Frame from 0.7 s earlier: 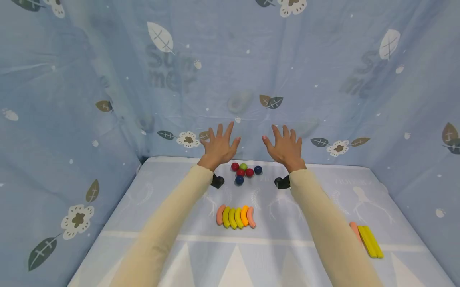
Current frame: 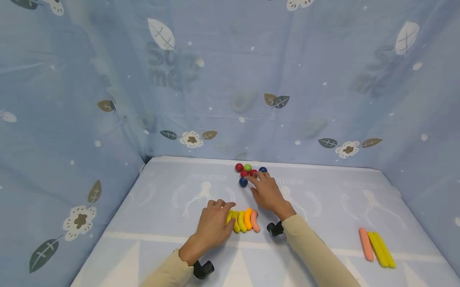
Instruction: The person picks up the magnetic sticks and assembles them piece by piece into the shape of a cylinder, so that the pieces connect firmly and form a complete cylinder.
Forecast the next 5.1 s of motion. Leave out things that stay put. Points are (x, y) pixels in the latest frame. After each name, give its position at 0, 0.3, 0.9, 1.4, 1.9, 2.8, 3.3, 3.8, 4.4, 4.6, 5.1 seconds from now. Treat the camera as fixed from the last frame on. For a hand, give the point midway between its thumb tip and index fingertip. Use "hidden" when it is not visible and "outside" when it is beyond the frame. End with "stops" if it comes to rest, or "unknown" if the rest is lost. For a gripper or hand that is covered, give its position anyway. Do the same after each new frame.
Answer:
pink curved magnetic stick: (254, 221) (254, 222) (257, 222) (263, 233) (262, 241) (255, 247) (251, 251) (245, 253) (244, 254) stops
blue magnetic ball: (243, 182) (243, 182) (253, 189) (261, 197) (271, 212) (267, 242) (259, 242) (252, 244) (252, 247) (252, 246) (248, 244)
orange curved magnetic stick: (248, 219) (248, 219) (248, 219) (248, 219) (248, 219) (248, 219) (248, 219) (248, 219) (250, 224) (253, 226) (271, 231)
left hand: (232, 213) (253, 220) (257, 242) (257, 242) (254, 248) (251, 253) (248, 252) (243, 255) (240, 258) stops
right hand: (245, 184) (244, 183) (248, 192) (255, 199) (266, 213) (261, 244) (254, 245) (249, 216) (249, 222) (252, 226) (267, 233)

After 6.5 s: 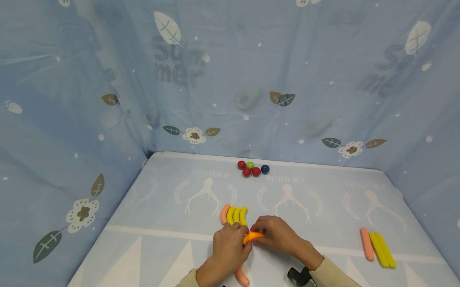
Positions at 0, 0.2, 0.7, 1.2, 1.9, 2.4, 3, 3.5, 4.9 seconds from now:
pink curved magnetic stick: (242, 277) (241, 277) (236, 277) (234, 277) (234, 277) (235, 278) (237, 278) (237, 279) (233, 282)
orange curved magnetic stick: (252, 236) (250, 236) (245, 239) (244, 242) (243, 240) (241, 239) (239, 238) (238, 240) (235, 244)
red magnetic ball: (256, 171) (256, 171) (256, 171) (255, 173) (259, 191) (259, 210) (257, 232) (253, 237) (247, 241)
yellow curved magnetic stick: (243, 216) (243, 216) (243, 216) (243, 216) (243, 216) (243, 216) (243, 216) (243, 216) (251, 223)
left hand: (248, 240) (245, 240) (240, 244) (239, 247) stops
right hand: (249, 238) (247, 237) (253, 181) (253, 174) (254, 192) (255, 213) (252, 233) (248, 238) (251, 224)

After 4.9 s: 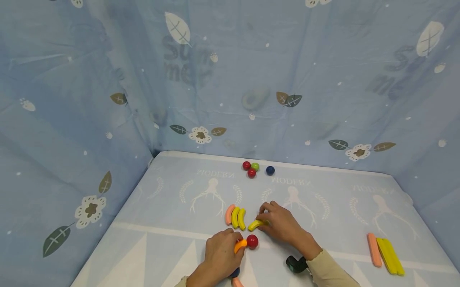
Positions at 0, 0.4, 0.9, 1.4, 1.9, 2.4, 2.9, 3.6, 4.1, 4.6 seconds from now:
blue magnetic ball: (235, 272) (235, 274) (239, 276) (245, 283) (245, 282) hidden hidden hidden hidden hidden
orange curved magnetic stick: (240, 245) (238, 246) (240, 249) (238, 273) (236, 276) (234, 275) hidden hidden hidden (235, 280)
yellow curved magnetic stick: (256, 224) (268, 227) (266, 238) (260, 237) (255, 235) (256, 240) (256, 243) (257, 248) (255, 243) (252, 242)
red magnetic ball: (252, 172) (252, 172) (252, 172) (252, 172) (252, 172) (252, 172) (252, 178) (268, 204) (272, 230) (269, 242)
left hand: (242, 247) (240, 248) (241, 250) (245, 245) (250, 239) (247, 244) (249, 248) (243, 252) (244, 248) (244, 247)
right hand: (256, 225) (264, 230) (263, 241) (254, 240) (249, 237) (250, 188) (247, 179) (263, 206) (268, 233) (264, 245)

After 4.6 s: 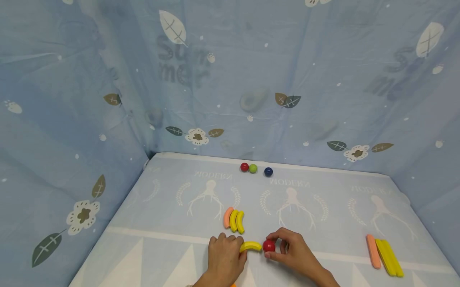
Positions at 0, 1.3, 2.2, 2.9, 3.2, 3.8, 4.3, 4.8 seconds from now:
pink curved magnetic stick: hidden hidden (269, 285) (268, 272) (271, 268) (280, 247) (283, 243) (289, 251)
blue magnetic ball: hidden hidden hidden hidden outside (284, 273) (286, 268) (286, 268)
orange curved magnetic stick: (234, 285) (233, 285) (233, 286) (236, 286) (242, 286) (265, 280) (269, 273) (270, 274)
yellow curved magnetic stick: (251, 246) (248, 244) (247, 250) (246, 252) (246, 252) (255, 240) stops
red magnetic ball: (269, 246) (264, 248) (263, 254) (264, 255) (262, 252) (269, 237) (271, 234) (270, 233)
left hand: (243, 251) (243, 249) (242, 255) (244, 257) (243, 258) (252, 247) (254, 243) (257, 243)
right hand: (264, 249) (270, 267) outside (265, 272) (268, 264) (275, 246) (279, 242) (361, 239)

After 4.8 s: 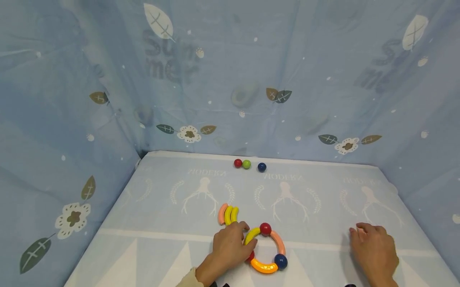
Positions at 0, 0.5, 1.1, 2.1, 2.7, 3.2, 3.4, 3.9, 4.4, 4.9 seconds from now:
pink straight magnetic stick: (360, 231) (356, 234) (295, 214) (269, 217) (270, 216) (272, 215) stops
red magnetic ball: (238, 163) (238, 163) (238, 163) (238, 163) (238, 163) (236, 165) (233, 163) (251, 181) (272, 202) (273, 209)
left hand: (252, 239) (257, 247) (257, 247) (256, 246) (238, 168) (236, 165) (232, 164) (251, 182) (270, 203) (268, 209)
right hand: (352, 229) (356, 237) (290, 219) (263, 228) stops

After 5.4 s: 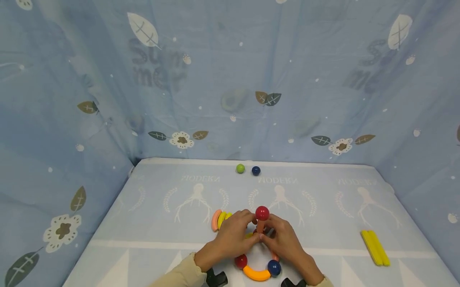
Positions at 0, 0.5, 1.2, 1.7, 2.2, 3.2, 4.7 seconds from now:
yellow straight magnetic stick: (372, 248) (372, 248) (372, 248) (367, 240) (348, 254) (276, 262) (276, 263)
left hand: (260, 227) (259, 235) stops
right hand: (255, 234) (265, 241) (331, 235) (361, 251) (347, 261) (271, 267) (252, 173)

